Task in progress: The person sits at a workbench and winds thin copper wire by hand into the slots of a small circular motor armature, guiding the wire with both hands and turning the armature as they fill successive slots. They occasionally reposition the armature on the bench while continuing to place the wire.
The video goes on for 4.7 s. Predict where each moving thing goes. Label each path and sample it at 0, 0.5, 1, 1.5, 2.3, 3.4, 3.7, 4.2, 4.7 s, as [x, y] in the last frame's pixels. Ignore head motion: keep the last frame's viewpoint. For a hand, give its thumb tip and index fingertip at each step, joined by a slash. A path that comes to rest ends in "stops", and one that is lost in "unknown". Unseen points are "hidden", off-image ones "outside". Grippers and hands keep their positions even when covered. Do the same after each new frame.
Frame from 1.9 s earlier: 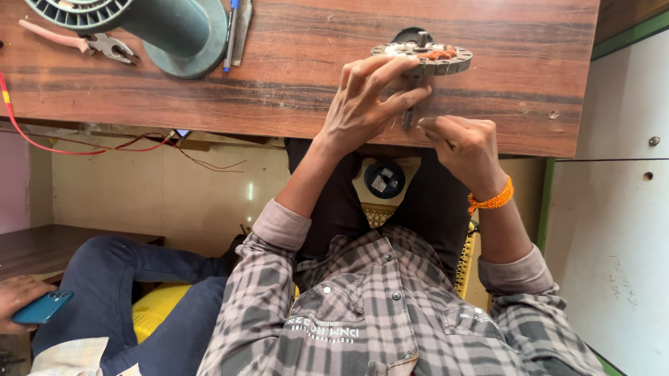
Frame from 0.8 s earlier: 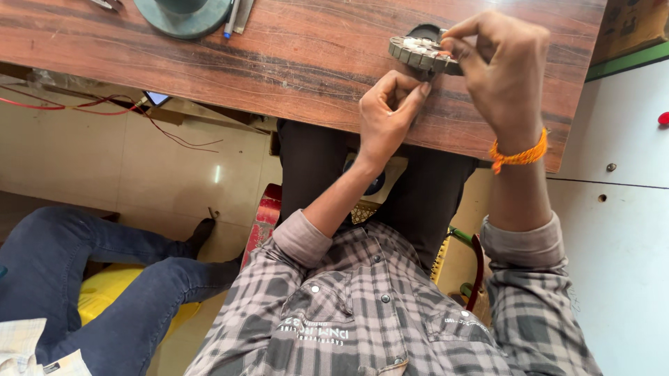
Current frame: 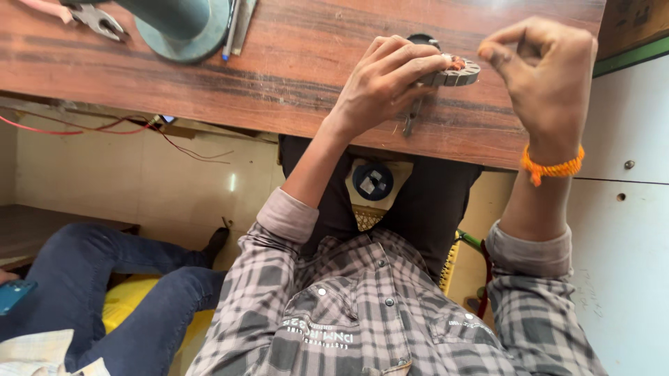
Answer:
circular motor armature with shaft: [437, 70] [442, 67] [438, 66] [424, 60] [438, 53] stops
thin copper wire: [477, 54] [441, 100] hidden hidden hidden hidden hidden hidden hidden
left hand: [436, 91]/[449, 57] [436, 92]/[446, 56] [430, 86]/[440, 60] [404, 74]/[410, 45] [430, 87]/[425, 31] [392, 78]/[393, 70] [393, 72]/[395, 63] [373, 49]/[375, 41] [343, 39]/[341, 38]
right hand: [483, 45]/[491, 43] [450, 96]/[452, 91] [429, 109]/[428, 107] [415, 106]/[416, 102] [427, 104]/[427, 100] [435, 107]/[431, 98] [431, 96]/[432, 94] [408, 105]/[401, 93] [409, 104]/[405, 93]

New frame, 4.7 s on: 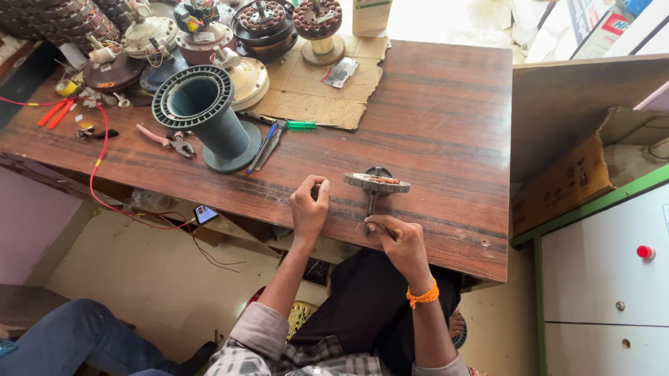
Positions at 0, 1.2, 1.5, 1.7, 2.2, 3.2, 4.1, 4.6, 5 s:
left hand: [325, 178]/[325, 178] [368, 220]/[380, 203] [368, 216]/[375, 202] [367, 214]/[372, 201] [367, 220]/[373, 208] [366, 241]/[373, 233] [367, 245]/[373, 237] [368, 247]/[373, 241] [360, 221]/[362, 216]
right hand: [372, 225]/[369, 217] [380, 231]/[378, 221] [382, 228]/[379, 218] [381, 228]/[380, 217] [376, 232]/[376, 224] [394, 215]/[393, 210] [389, 211]/[393, 204] [387, 209]/[395, 204] [394, 211]/[400, 203]

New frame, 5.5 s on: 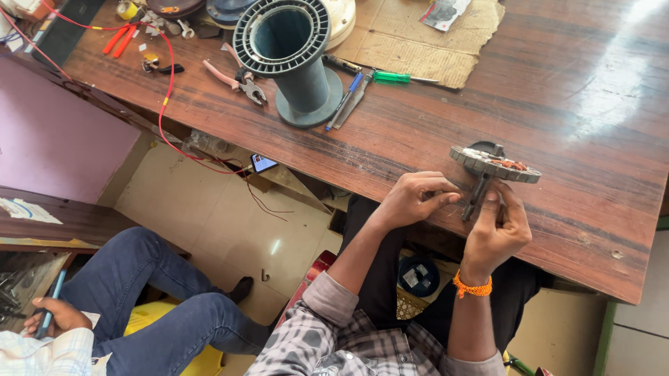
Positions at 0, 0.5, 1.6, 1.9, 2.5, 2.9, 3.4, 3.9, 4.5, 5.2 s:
circular motor armature with shaft: [494, 165] [494, 165] [494, 165] [494, 165] [494, 165] [494, 165] [505, 169] [509, 173] [513, 175] [506, 168]
thin copper wire: hidden hidden hidden hidden [503, 228] [509, 164] [533, 149] [528, 169] [520, 195] [485, 222]
left hand: [458, 199]/[458, 192] [459, 201]/[457, 193] [456, 190]/[476, 173] [464, 194]/[497, 181] [488, 206]/[490, 200] [495, 197]/[495, 195] [502, 182]/[502, 180] [519, 190]/[532, 161] [506, 186]/[523, 165] [491, 211]/[520, 192]
right hand: [492, 191]/[496, 181] [492, 190]/[494, 179] [480, 199]/[481, 191] [488, 203]/[488, 196] [510, 228]/[513, 224] [521, 160]/[521, 160] [540, 144]/[549, 149] [579, 157]/[593, 165] [525, 190]/[532, 192] [498, 225]/[493, 217]

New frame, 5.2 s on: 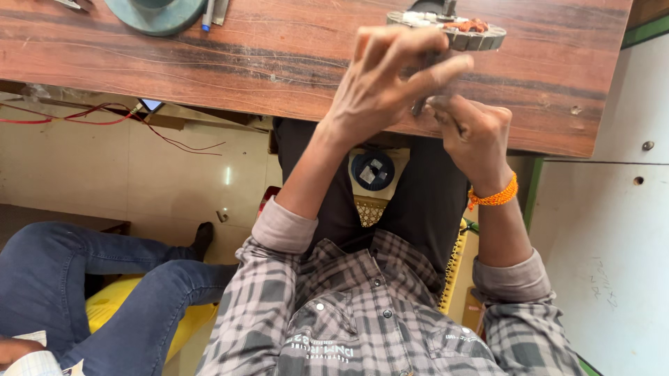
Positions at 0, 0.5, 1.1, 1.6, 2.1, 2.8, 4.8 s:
circular motor armature with shaft: [447, 31] [447, 31] [447, 31] [447, 28] [460, 35] [464, 41] [459, 42]
thin copper wire: [425, 106] [470, 104] [452, 19] hidden hidden [432, 95] hidden
left hand: [431, 91]/[463, 61] [423, 86]/[439, 69] [436, 62]/[437, 54] [439, 47]/[435, 47] [453, 50]/[463, 12] [440, 69]/[454, 40] [438, 59]/[445, 26]
right hand: [439, 105]/[433, 98] [478, 101]/[485, 104] [465, 10]/[473, 14] unknown

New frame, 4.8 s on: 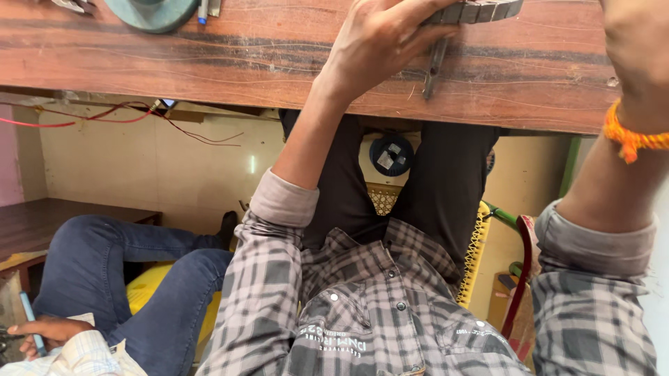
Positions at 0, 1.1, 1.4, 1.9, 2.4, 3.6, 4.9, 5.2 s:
circular motor armature with shaft: [465, 9] [447, 6] [447, 6] [449, 3] outside outside outside outside
thin copper wire: hidden [482, 71] hidden hidden hidden [462, 89] hidden hidden
left hand: [447, 30]/outside [437, 63]/[452, 47] [449, 48]/[446, 39] [439, 34]/[440, 25] [445, 31]/[433, 17] [432, 63]/[446, 50] [457, 24]/[432, 13] [452, 19]/outside

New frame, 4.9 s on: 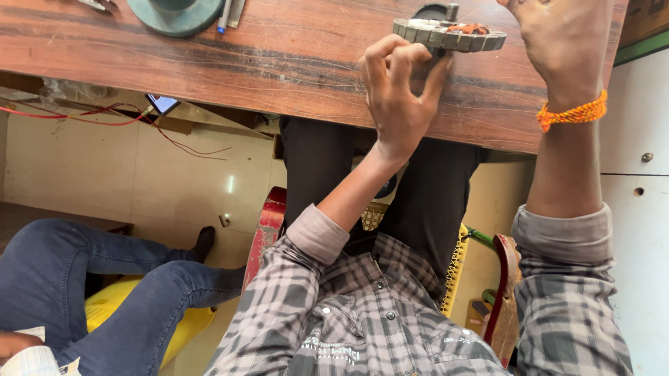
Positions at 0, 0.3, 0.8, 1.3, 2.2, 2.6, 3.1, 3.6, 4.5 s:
circular motor armature with shaft: [448, 35] [453, 38] [456, 36] [443, 34] [434, 31] [442, 32] [448, 33] stops
thin copper wire: hidden hidden [446, 94] [428, 120] [440, 15] [449, 5] outside [474, 46] hidden
left hand: [449, 59]/[429, 47] [446, 54]/[461, 20] [441, 52]/[469, 16] [416, 95]/[434, 83] [429, 66]/[431, 63] [429, 53]/[429, 50] [443, 52]/[436, 24] [443, 54]/[451, 22] [438, 73]/[455, 47]
right hand: [512, 2]/[515, 4] [529, 17]/[540, 26] [454, 96]/[452, 92] [439, 124]/[439, 120] [454, 9]/[455, 6] outside outside [486, 50]/[492, 47] [434, 113]/[430, 108]

